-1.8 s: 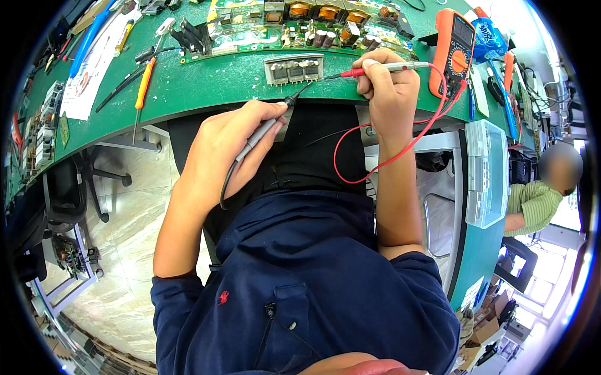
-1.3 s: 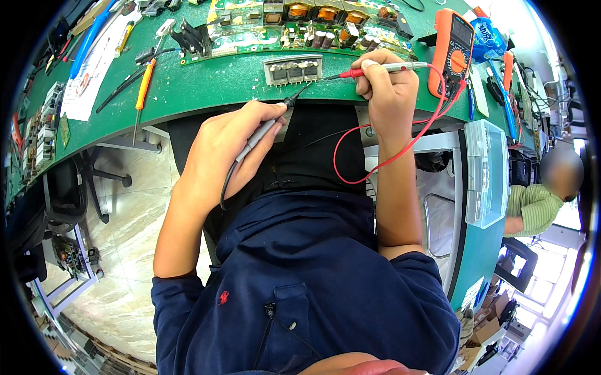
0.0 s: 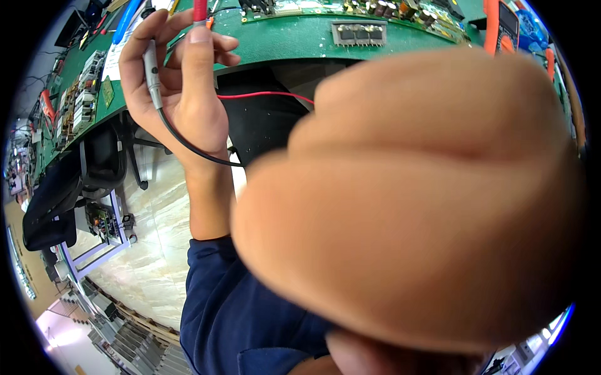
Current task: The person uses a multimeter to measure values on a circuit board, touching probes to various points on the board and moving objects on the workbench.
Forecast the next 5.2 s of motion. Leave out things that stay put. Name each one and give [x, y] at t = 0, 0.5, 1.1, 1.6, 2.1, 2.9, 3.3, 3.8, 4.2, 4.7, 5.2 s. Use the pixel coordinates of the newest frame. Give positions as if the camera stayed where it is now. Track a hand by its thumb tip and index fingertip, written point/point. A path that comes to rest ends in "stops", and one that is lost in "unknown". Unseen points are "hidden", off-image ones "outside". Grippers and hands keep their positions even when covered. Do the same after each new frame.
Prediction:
black and grey multimeter probe: [150, 58] [158, 60] [159, 60] [162, 59] [154, 54] [152, 57] [158, 51] [157, 54] [161, 55] [146, 60] [140, 64]
red and grey multimeter probe: [200, 21] [208, 22] [210, 17] [215, 25] [198, 31] [194, 30] [200, 28] [202, 33] [208, 32] [192, 32] [188, 24]
metal heatsink with transistors: [359, 34] [359, 34] [359, 34] [355, 34] [343, 42] [541, 196] [538, 182] [527, 185] [532, 181] [532, 189] [527, 196]
left hand: [199, 31]/[160, 13] [200, 35]/[166, 16] [202, 30]/[174, 7] [209, 38]/[178, 13] [193, 40]/[170, 18] [188, 39]/[170, 19] [193, 36]/[174, 15] [196, 41]/[171, 16] [201, 41]/[179, 16] [191, 41]/[165, 18] [188, 37]/[169, 16]
right hand: [398, 231]/[357, 197] [401, 229]/[373, 207] [408, 28]/[395, 25] [365, 29]/[368, 16] [359, 57]/[353, 27] [541, 195]/[541, 187] [537, 195]/[538, 174] [528, 191]/[535, 169] [526, 197]/[535, 170] [531, 212]/[536, 172] [532, 207]/[532, 178]

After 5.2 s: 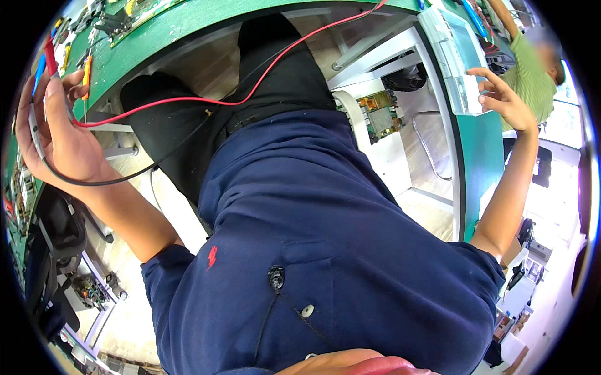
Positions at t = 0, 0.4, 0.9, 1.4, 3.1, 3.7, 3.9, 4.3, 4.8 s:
black and grey multimeter probe: [33, 122] [32, 122] [32, 122] [34, 119] [35, 121] [38, 115] [35, 134] [18, 161] [23, 155]
red and grey multimeter probe: [54, 75] [52, 79] [53, 78] [56, 77] [58, 77] [61, 73] [51, 76] hidden [25, 132]
right hand: [482, 103]/[470, 74] [471, 87]/[467, 76] [472, 85]/[468, 79] [476, 78]/[470, 78] [469, 69]/[466, 60] [467, 81]/[462, 72] [470, 80]/[468, 78] outside unknown

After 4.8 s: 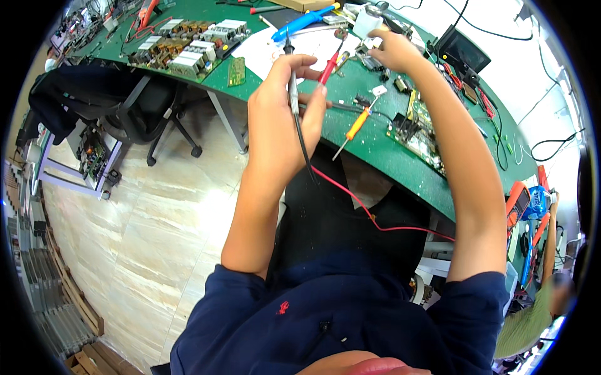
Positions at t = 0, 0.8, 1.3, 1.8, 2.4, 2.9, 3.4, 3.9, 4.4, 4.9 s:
black and grey multimeter probe: [292, 80] [317, 96] [360, 122] [399, 167] [404, 195] [401, 173] [397, 172] [399, 176] [399, 177] [420, 163]
red and grey multimeter probe: [324, 82] [353, 106] [391, 140] [414, 187] [455, 224] [467, 193] [464, 198] [462, 197] [460, 195] [471, 192]
metal heatsink with transistors: [372, 44] [444, 141] [433, 183] [438, 177] stops
left hand: [323, 88]/[315, 61] [350, 112]/[345, 76] [387, 146]/[389, 111] [411, 192]/[422, 163] [419, 205]/[438, 172] [401, 181]/[407, 167] [398, 181]/[404, 169] [399, 184]/[404, 173] [399, 184]/[403, 173] [415, 156]/[422, 147]
right hand: [372, 51]/[370, 36] [463, 165]/[460, 141] [447, 196]/[446, 176] [445, 185]/[451, 170] [446, 209]/[454, 194] [463, 189]/[460, 180] [466, 192]/[455, 185] [461, 192]/[451, 186] [459, 192]/[451, 183] [475, 191]/[464, 181]

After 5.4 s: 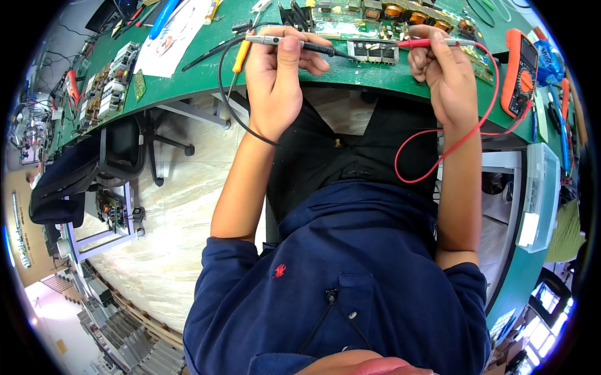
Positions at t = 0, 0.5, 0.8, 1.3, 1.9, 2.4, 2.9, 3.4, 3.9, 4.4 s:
black and grey multimeter probe: [293, 43] [300, 46] [302, 47] [304, 48] [306, 51] [307, 52] stops
red and grey multimeter probe: [435, 42] [420, 36] [411, 36] [406, 38] [404, 38] [403, 38] [402, 39] [401, 38] [413, 38] [410, 37]
left hand: [290, 38]/[303, 35] [302, 40]/[310, 37] [305, 40]/[310, 37] [312, 43]/[317, 38] [314, 45]/[319, 42] [315, 48]/[319, 45] [316, 49]/[318, 45] [310, 49]/[315, 45] [313, 50]/[316, 44] [317, 49]/[319, 45]
right hand: [439, 32]/[414, 39] [415, 31]/[402, 38] [403, 27]/[397, 36] [397, 31]/[391, 36] [396, 31]/[390, 36] [395, 32]/[390, 36] [394, 32]/[387, 37] [388, 37]/[382, 40] [403, 33]/[393, 38] [398, 33]/[390, 39]

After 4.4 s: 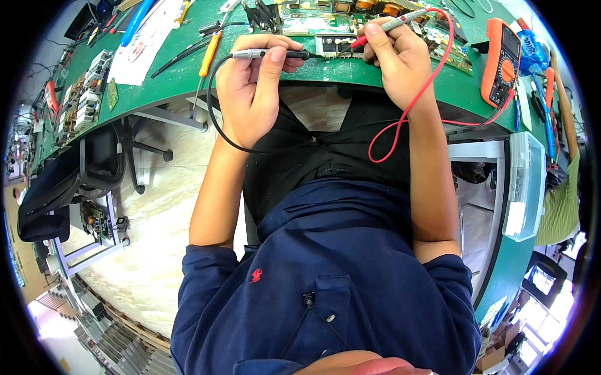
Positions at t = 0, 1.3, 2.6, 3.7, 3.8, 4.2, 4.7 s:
black and grey multimeter probe: [274, 53] [271, 55] [274, 54] [270, 57] [271, 56] [287, 61] [296, 61]
red and grey multimeter probe: [381, 30] [375, 30] [383, 34] [375, 33] [376, 32] [420, 33] [401, 32]
left hand: [281, 48]/[284, 43] [275, 49]/[280, 44] [277, 48]/[285, 43] [271, 50]/[279, 45] [271, 50]/[280, 45] [293, 57]/[299, 48] [301, 56]/[307, 51]
right hand: [368, 26]/[361, 33] [362, 29]/[358, 34] [370, 32]/[362, 33] [362, 32]/[359, 34] [362, 33]/[358, 34] [410, 25]/[394, 26] [393, 24]/[380, 30]

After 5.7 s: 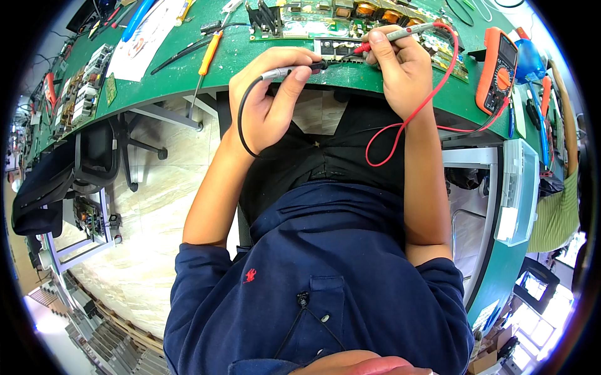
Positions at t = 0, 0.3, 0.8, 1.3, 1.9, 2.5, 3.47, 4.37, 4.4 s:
black and grey multimeter probe: [297, 70] [305, 86] [282, 72] [279, 70] [280, 68] [277, 66] [241, 50] [265, 55] [267, 56]
red and grey multimeter probe: [387, 38] [385, 39] [386, 41] [392, 43] [393, 43] [401, 36] [383, 56] [410, 35] [412, 36]
metal heatsink with transistors: [341, 50] [341, 50] [341, 50] [341, 50] [341, 50] [341, 50] [336, 56] [332, 60] [332, 60]
left hand: [307, 68]/[308, 61] [314, 80]/[313, 71] [286, 68]/[295, 58] [283, 66]/[291, 57] [283, 64]/[292, 55] [279, 61]/[287, 51] [232, 41]/[248, 38] [262, 47]/[278, 43] [264, 48]/[280, 44]
right hand: [372, 34]/[366, 39] [373, 34]/[367, 39] [372, 36]/[364, 39] [382, 37]/[369, 36] [383, 31]/[370, 35] [397, 27]/[380, 25] [361, 43]/[356, 36] [399, 31]/[386, 11] [403, 32]/[386, 14]

